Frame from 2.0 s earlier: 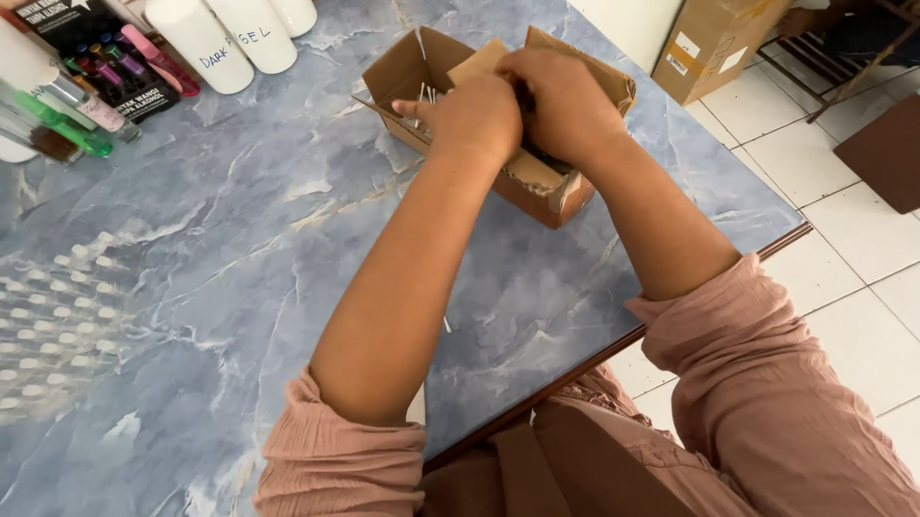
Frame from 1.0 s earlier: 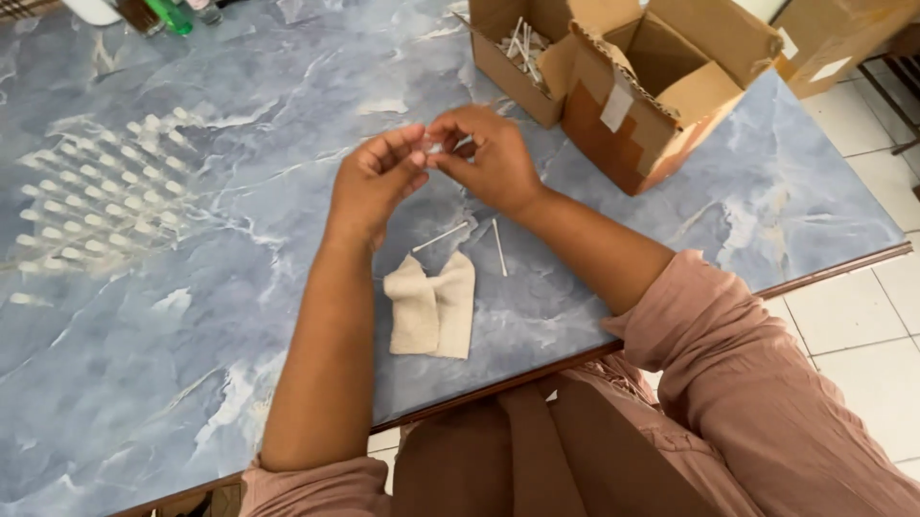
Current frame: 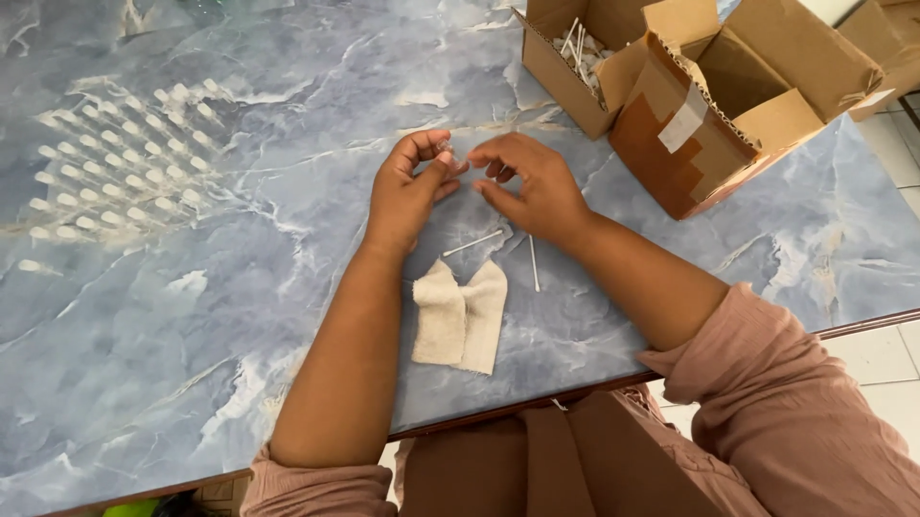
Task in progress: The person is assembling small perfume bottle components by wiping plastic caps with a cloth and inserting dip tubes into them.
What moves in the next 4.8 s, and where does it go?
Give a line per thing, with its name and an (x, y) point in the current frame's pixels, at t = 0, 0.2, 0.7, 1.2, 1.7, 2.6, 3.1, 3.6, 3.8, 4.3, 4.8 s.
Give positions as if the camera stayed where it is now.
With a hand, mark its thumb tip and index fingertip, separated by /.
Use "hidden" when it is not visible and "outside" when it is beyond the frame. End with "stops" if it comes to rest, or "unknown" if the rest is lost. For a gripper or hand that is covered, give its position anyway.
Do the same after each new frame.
cream wiping cloth: (459, 317) (459, 317) (464, 239) (490, 171) (487, 175) (492, 184) stops
left hand: (445, 155)/(446, 134) (441, 152)/(442, 132) (446, 148)/(446, 126) (482, 168)/(476, 139) (479, 169)/(468, 140) (476, 161)/(465, 139) (473, 155)/(467, 153) (479, 161)/(476, 142) (476, 163)/(472, 143) stops
right hand: (471, 183)/(471, 156) (448, 275)/(435, 236) (476, 219)/(470, 199) (503, 141)/(496, 120) (487, 156)/(498, 140) (484, 157)/(479, 133) (485, 167)/(480, 140) (490, 160)/(489, 139) (487, 158)/(486, 137) (481, 169)/(482, 142) (481, 171)/(478, 146)

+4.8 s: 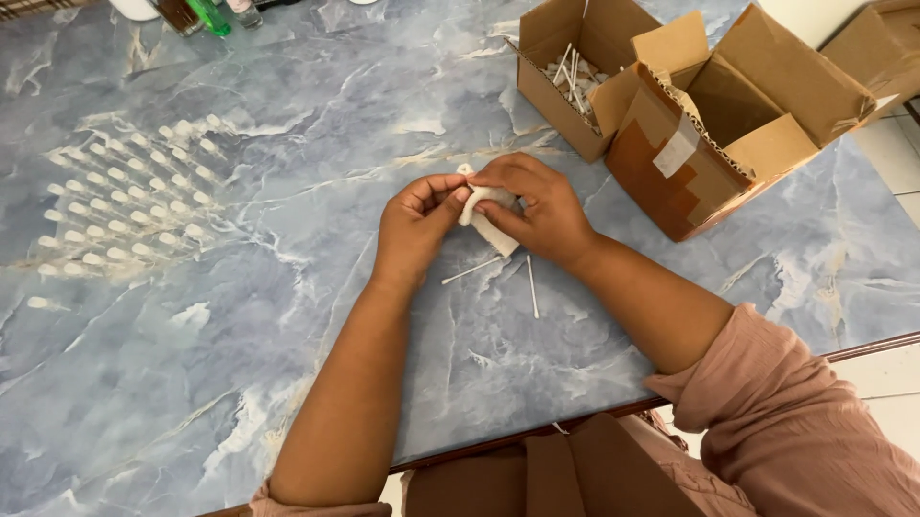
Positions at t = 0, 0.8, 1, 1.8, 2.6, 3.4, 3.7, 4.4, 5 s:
right hand: (475, 202)/(472, 178) (487, 185)/(484, 165) (482, 190)/(480, 169) (489, 176)/(483, 164) (481, 188)/(483, 168) (483, 193)/(482, 173) (487, 178)/(482, 164) (483, 183)/(482, 160) (479, 188)/(478, 170)

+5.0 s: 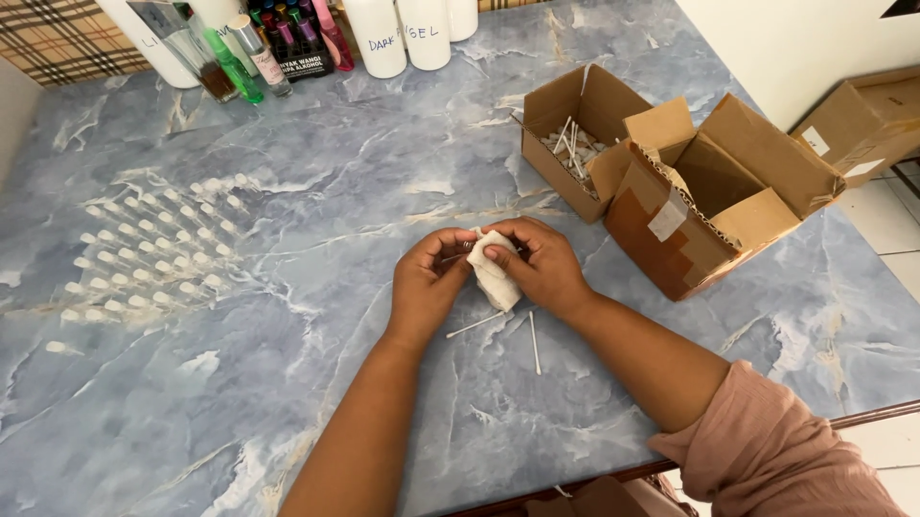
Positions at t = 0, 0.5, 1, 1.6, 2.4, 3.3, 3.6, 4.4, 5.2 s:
cream wiping cloth: (494, 270) (498, 272) (498, 272) (500, 262) (487, 321) (462, 388) stops
white cotton swab: (474, 325) (474, 325) (474, 325) (474, 325) (474, 325) (463, 308) (483, 245) (483, 253) (479, 254)
left hand: (479, 257)/(475, 236) (480, 258)/(479, 242) (455, 242)/(452, 221) (474, 252)/(474, 223) (464, 248)/(461, 221) (459, 247)/(459, 225) (459, 251)/(461, 232) (478, 262)/(475, 242) (476, 261)/(475, 245)
right hand: (485, 246)/(484, 229) (487, 245)/(485, 229) (489, 249)/(488, 230) (493, 245)/(492, 225) (467, 304)/(464, 284) (474, 298)/(481, 296) (501, 243)/(513, 250) (488, 254)/(494, 253) (493, 254)/(498, 256)

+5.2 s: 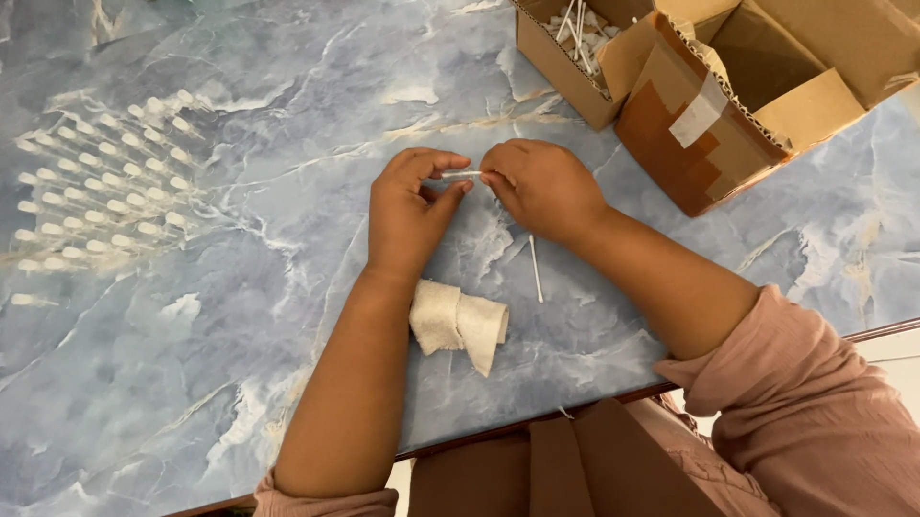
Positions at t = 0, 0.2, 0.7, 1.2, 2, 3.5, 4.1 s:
small clear glass vial: (447, 175) (448, 175) (453, 175) (450, 176) (450, 181) (441, 159) (436, 156)
white cotton swab: (469, 174) (469, 174) (471, 174) (470, 174) (472, 181) (473, 279) (473, 279)
left hand: (467, 182)/(465, 162) (465, 181)/(467, 162) (467, 183)/(467, 162) (468, 183)/(468, 163) (468, 186)/(469, 165) (446, 165)/(445, 143) (440, 172)/(432, 139)
right hand: (486, 172)/(492, 174) (488, 173)/(506, 184) (487, 172)/(493, 177) (489, 174)/(496, 177) (484, 181)/(486, 180) (473, 205)/(452, 178) (478, 209)/(459, 190)

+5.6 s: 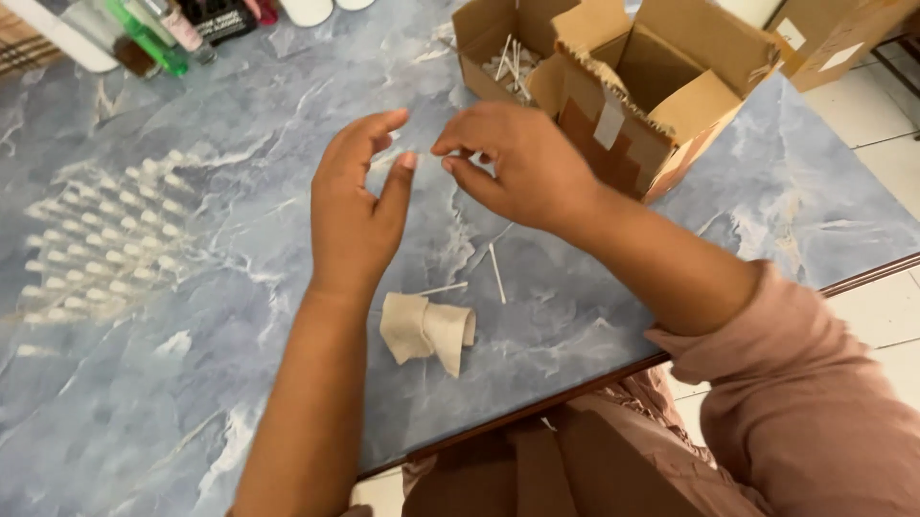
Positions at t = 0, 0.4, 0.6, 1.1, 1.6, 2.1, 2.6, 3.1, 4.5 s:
cream wiping cloth: (427, 330) (427, 330) (427, 330) (427, 330) (427, 330) (427, 330) (427, 330) (419, 336) (446, 257)
small white plastic cap: hidden hidden hidden hidden hidden hidden (393, 211) (339, 207) (413, 236)
left hand: (404, 150)/(402, 113) (477, 28)/(486, 35) (490, 51)/(495, 59) (490, 61)/(494, 72) (490, 37)/(492, 61) outside (392, 217)/(377, 179) (353, 211)/(342, 193) (423, 246)/(415, 225)
right hand: (445, 157)/(437, 155) (510, 14)/(510, 6) (525, 21)/(519, 17) (534, 74)/(535, 72) (513, 26)/(462, 22) outside (403, 219)/(393, 211) (412, 335)/(391, 315) (433, 240)/(421, 228)

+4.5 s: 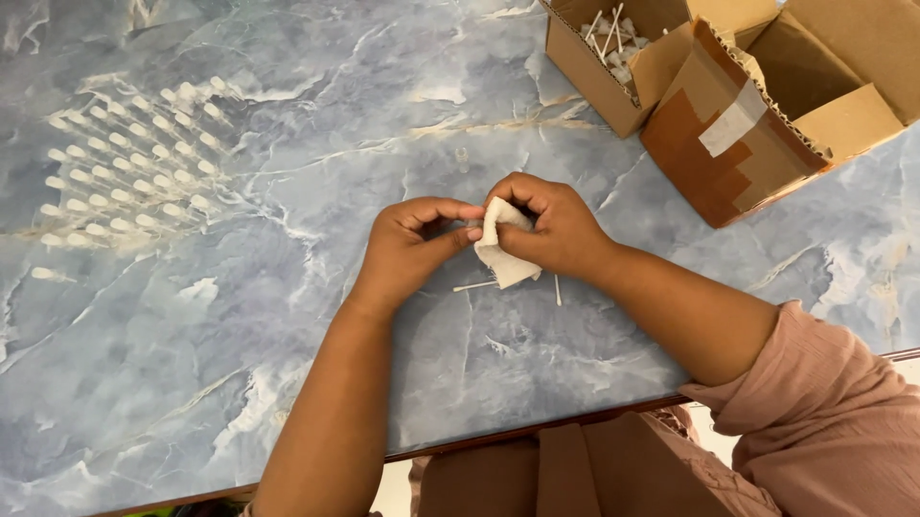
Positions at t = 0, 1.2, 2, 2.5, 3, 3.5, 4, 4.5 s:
cream wiping cloth: (503, 247) (473, 321) stops
white cotton swab: (558, 289) (558, 289) (492, 203) (491, 201) (494, 207) (513, 224) (510, 253) (510, 253)
small white plastic cap: (479, 223) (453, 197) (464, 214) (467, 214) (470, 217) (449, 199) (412, 150) (428, 132)
left hand: (488, 235)/(482, 210) (452, 208)/(459, 180) (468, 221)/(474, 198) (468, 223)/(474, 199) (472, 224)/(479, 201) (451, 210)/(453, 186) (426, 158)/(411, 139) (439, 137)/(424, 120)
right hand: (498, 229)/(487, 213) (552, 262)/(536, 246) (516, 193)/(524, 193) (518, 189)/(522, 190) (520, 195)/(524, 197) (528, 221)/(527, 215) (487, 185)/(478, 146) (458, 165)/(454, 150)

